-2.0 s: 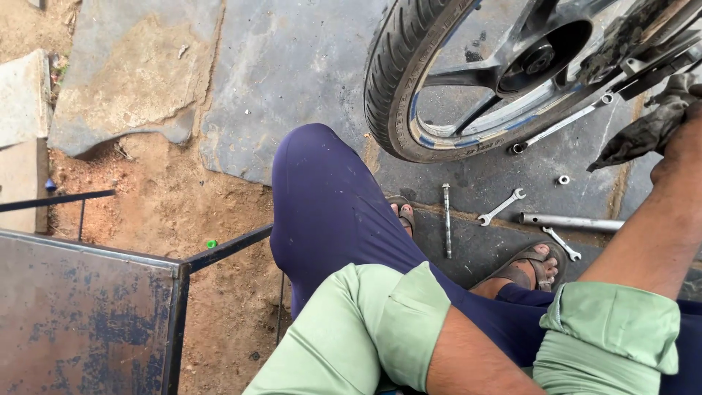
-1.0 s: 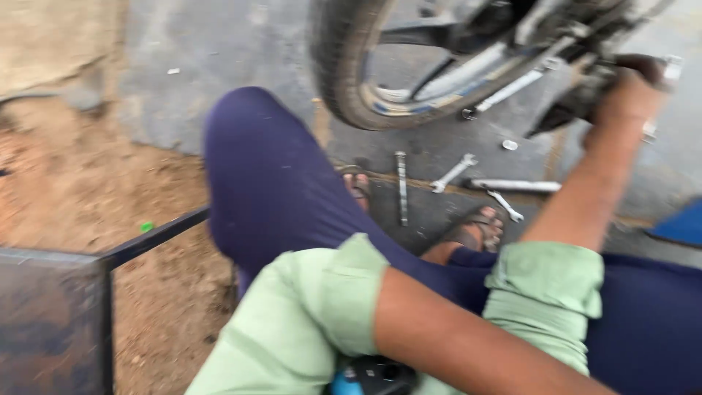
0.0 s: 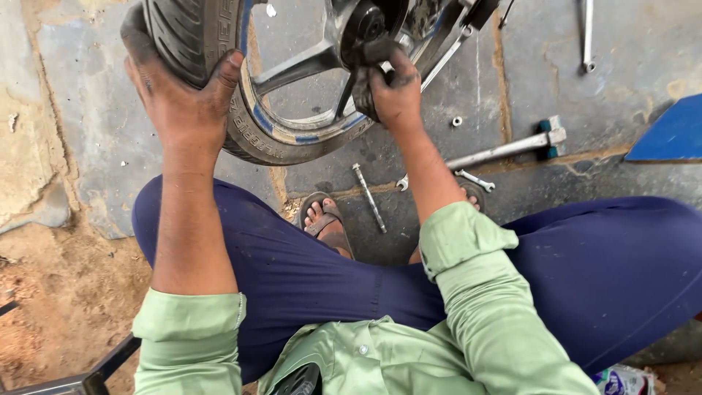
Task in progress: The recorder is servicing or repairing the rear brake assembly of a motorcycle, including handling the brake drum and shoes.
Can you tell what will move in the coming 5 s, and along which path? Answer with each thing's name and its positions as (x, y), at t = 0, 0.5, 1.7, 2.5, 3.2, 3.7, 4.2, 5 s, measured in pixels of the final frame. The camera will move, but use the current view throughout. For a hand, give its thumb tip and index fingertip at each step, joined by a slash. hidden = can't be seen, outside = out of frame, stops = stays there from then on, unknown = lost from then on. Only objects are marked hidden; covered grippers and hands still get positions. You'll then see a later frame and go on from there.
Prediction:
dirty dark rag: (369, 79) (356, 76) (349, 54) (392, 68) (379, 90) (361, 87) (366, 72) (371, 48)
motorcycle wheel with tyre: (324, 55) (324, 55) (329, 44) (327, 48) (320, 48) (319, 50) (327, 45) (328, 39)
left hand: (241, 84)/(136, 29) (239, 82)/(136, 33) (237, 71)/(137, 26) (233, 78)/(134, 27) (234, 78)/(130, 28) (235, 79)/(132, 33) (238, 72)/(139, 26) (237, 70)/(139, 23)
right hand: (369, 75)/(372, 55) (374, 94)/(361, 76) (348, 77)/(338, 67) (409, 50)/(406, 50) (380, 91)/(376, 77) (376, 61)/(374, 52) (390, 43)/(395, 39) (375, 55)/(370, 33)

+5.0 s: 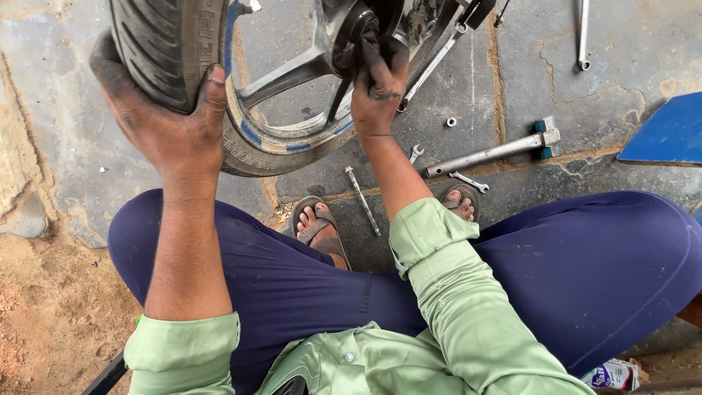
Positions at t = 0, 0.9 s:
right hand: (365, 63)/(358, 42) (369, 71)/(373, 45)

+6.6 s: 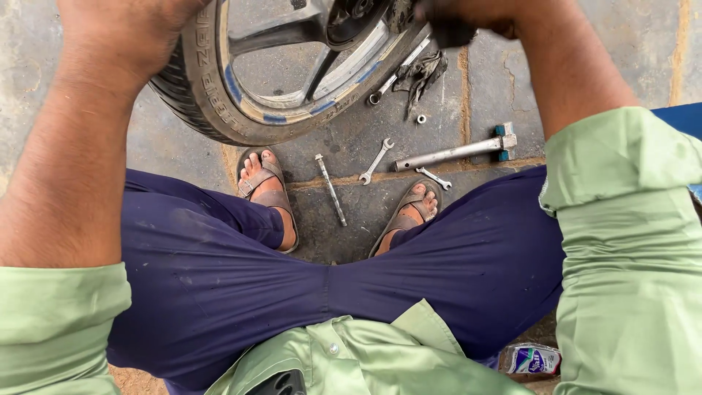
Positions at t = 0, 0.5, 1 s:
motorcycle wheel with tyre: hidden (324, 21) (313, 37)
black brake shoe plate: hidden (379, 64) (355, 35)

